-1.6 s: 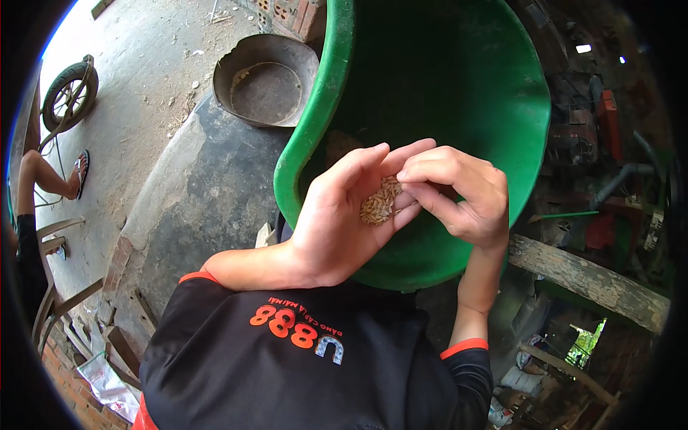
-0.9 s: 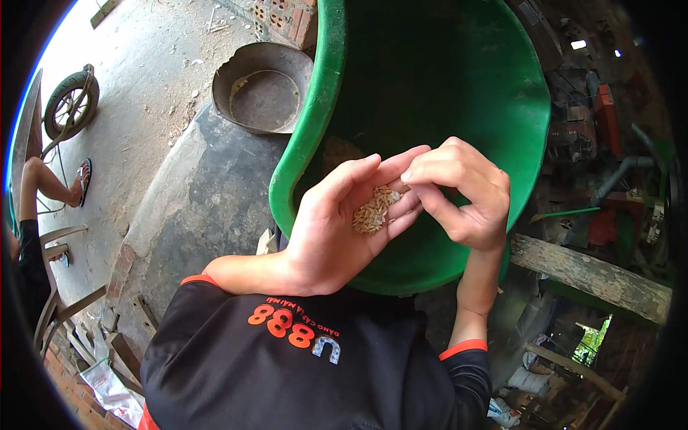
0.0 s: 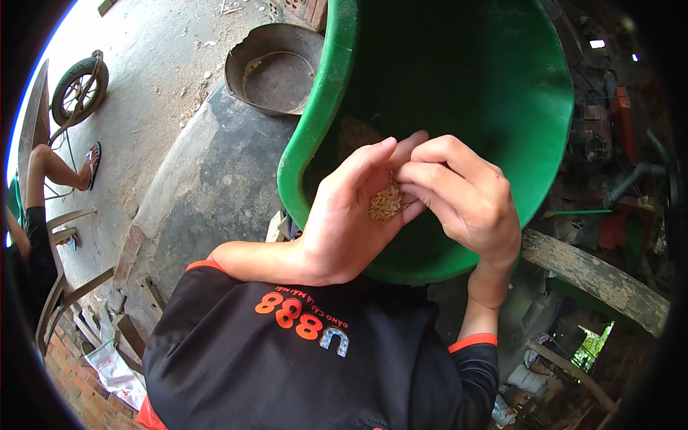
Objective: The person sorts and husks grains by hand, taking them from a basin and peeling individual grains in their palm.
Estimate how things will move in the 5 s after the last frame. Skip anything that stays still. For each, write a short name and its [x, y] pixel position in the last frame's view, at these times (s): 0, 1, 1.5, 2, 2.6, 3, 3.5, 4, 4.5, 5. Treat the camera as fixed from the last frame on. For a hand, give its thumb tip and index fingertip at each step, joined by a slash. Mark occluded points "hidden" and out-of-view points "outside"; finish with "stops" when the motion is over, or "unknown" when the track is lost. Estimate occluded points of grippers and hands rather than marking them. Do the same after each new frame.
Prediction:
small pile of rice grains: [386, 201] [378, 178] [380, 181] [384, 186] [390, 189] [390, 190] [390, 191] [392, 192] [372, 175] [382, 186]
left hand: [372, 141]/[424, 147] [356, 109]/[419, 90] [353, 111]/[419, 104] [372, 119]/[433, 117] [379, 125]/[437, 122] [381, 128]/[435, 129] [386, 123]/[440, 124] [385, 127]/[440, 132] [354, 114]/[408, 98] [367, 121]/[423, 116]
right hand: [412, 182]/[410, 171] [452, 173]/[450, 169] [432, 174]/[437, 158] [407, 182]/[411, 170] [427, 175]/[431, 171] [414, 183]/[416, 171] [419, 172]/[426, 169] [423, 174]/[434, 173] [452, 158]/[458, 156] [447, 163]/[450, 154]

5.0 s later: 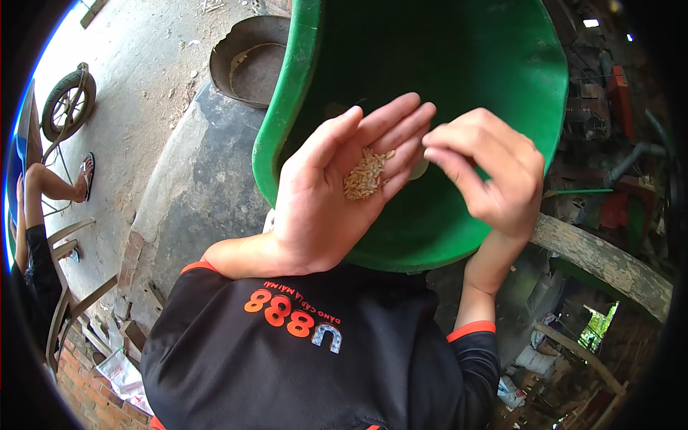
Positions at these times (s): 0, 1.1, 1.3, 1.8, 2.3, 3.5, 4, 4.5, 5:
small pile of rice grains: [364, 175] [371, 184] [375, 184] [375, 182] [368, 173] [377, 185] stops
left hand: [341, 107]/[406, 97] [361, 114]/[415, 108] [362, 114]/[419, 108] [359, 115]/[420, 114] [348, 101]/[413, 92] [360, 119]/[419, 116] [367, 119]/[429, 119] [378, 114]/[440, 121] [365, 114]/[429, 117]
right hand: [435, 146]/[436, 136] [401, 169]/[397, 157] [405, 159]/[412, 152] [424, 143]/[427, 135] [450, 138]/[448, 125] [417, 160]/[412, 155] [410, 155]/[415, 153] [418, 162]/[427, 161] [419, 143]/[428, 136]

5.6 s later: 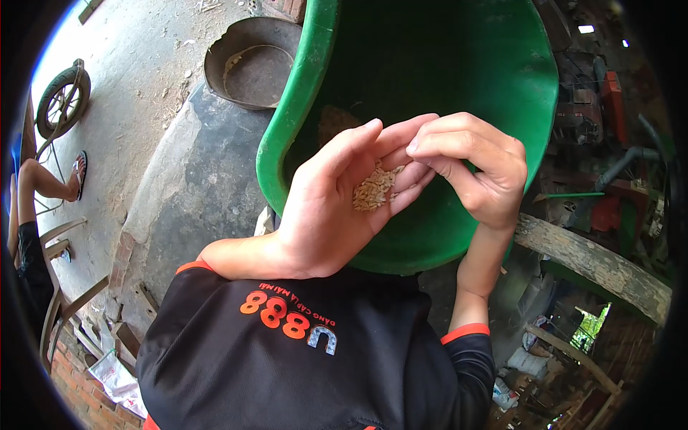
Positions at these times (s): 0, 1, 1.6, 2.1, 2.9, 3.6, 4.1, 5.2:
small pile of rice grains: [373, 189] [367, 179] [372, 191] [372, 195] [371, 185] [363, 180] stops
left hand: [363, 118]/[425, 122] [353, 109]/[415, 99] [355, 120]/[414, 118] [366, 121]/[419, 116] [357, 113]/[417, 106] [348, 112]/[407, 99] [340, 112]/[402, 94] [352, 119]/[398, 106]
right hand: [418, 157]/[417, 147] [444, 153]/[441, 146] [407, 175]/[394, 151] [394, 170]/[394, 159] [443, 121]/[447, 128] [431, 157]/[434, 137] [400, 170]/[391, 141] [395, 167]/[402, 164]

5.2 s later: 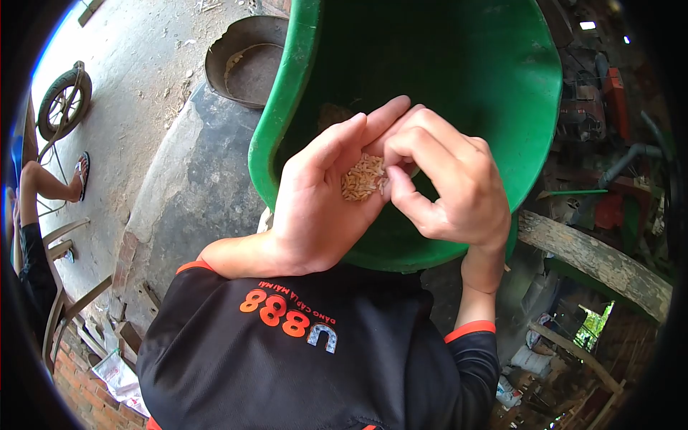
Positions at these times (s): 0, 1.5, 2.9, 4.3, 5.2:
left hand: [350, 115]/[397, 101] [356, 118]/[411, 109] [303, 92]/[379, 69] [322, 102]/[394, 90] [321, 96]/[405, 88]
right hand: [395, 163]/[402, 160] [406, 153]/[407, 149] [420, 141]/[429, 133] [433, 147]/[436, 143] [398, 159]/[396, 144]

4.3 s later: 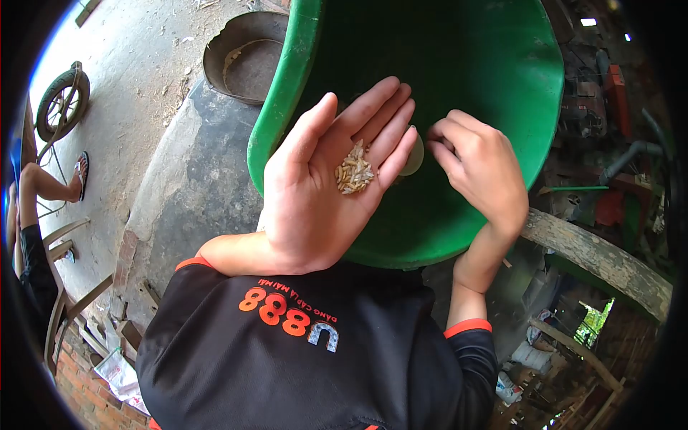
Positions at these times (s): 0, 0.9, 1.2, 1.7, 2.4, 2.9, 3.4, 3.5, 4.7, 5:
small pile of rice grains: [354, 170] [356, 179] [358, 182] [361, 184] [354, 175] [356, 178] [359, 182] [359, 183] [361, 184] [354, 176]
left hand: [321, 96]/[395, 84] [319, 90]/[406, 82] [322, 93]/[409, 89] [337, 92]/[419, 90] [300, 90]/[379, 70] [302, 83]/[388, 69] [308, 81]/[398, 68] [311, 83]/[404, 70] [340, 90]/[426, 93] [315, 87]/[406, 78]
right hand: [435, 142]/[438, 138] [399, 155]/[397, 140] [393, 165]/[390, 151] [417, 150]/[427, 143] [446, 143]/[448, 142] [419, 156]/[399, 131] [403, 174]/[375, 144] [402, 175]/[369, 148] [379, 169]/[389, 163] [426, 133]/[443, 133]

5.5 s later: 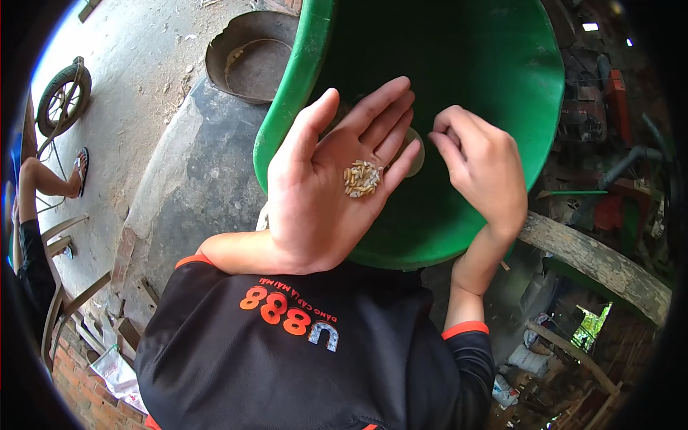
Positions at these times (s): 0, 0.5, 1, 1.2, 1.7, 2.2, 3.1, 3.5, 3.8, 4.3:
small pile of rice grains: [361, 178] [360, 181] [362, 183] [362, 183] [365, 184] [363, 183] [365, 187] [368, 187] stops
left hand: [318, 89]/[406, 82] [323, 87]/[417, 89] [327, 87]/[420, 91] [326, 86]/[420, 89] [328, 87]/[419, 86] [328, 87]/[417, 88] [338, 95]/[417, 98] [341, 98]/[420, 102] [347, 107]/[418, 107] [351, 110]/[420, 115]
right hand: [440, 134]/[448, 132] [409, 156]/[411, 143] [401, 170]/[397, 157] [408, 170]/[403, 157] [407, 175]/[398, 162] [396, 162]/[400, 150] [400, 163]/[401, 153] [410, 159]/[415, 146] [410, 167]/[410, 150] [404, 174]/[407, 166]

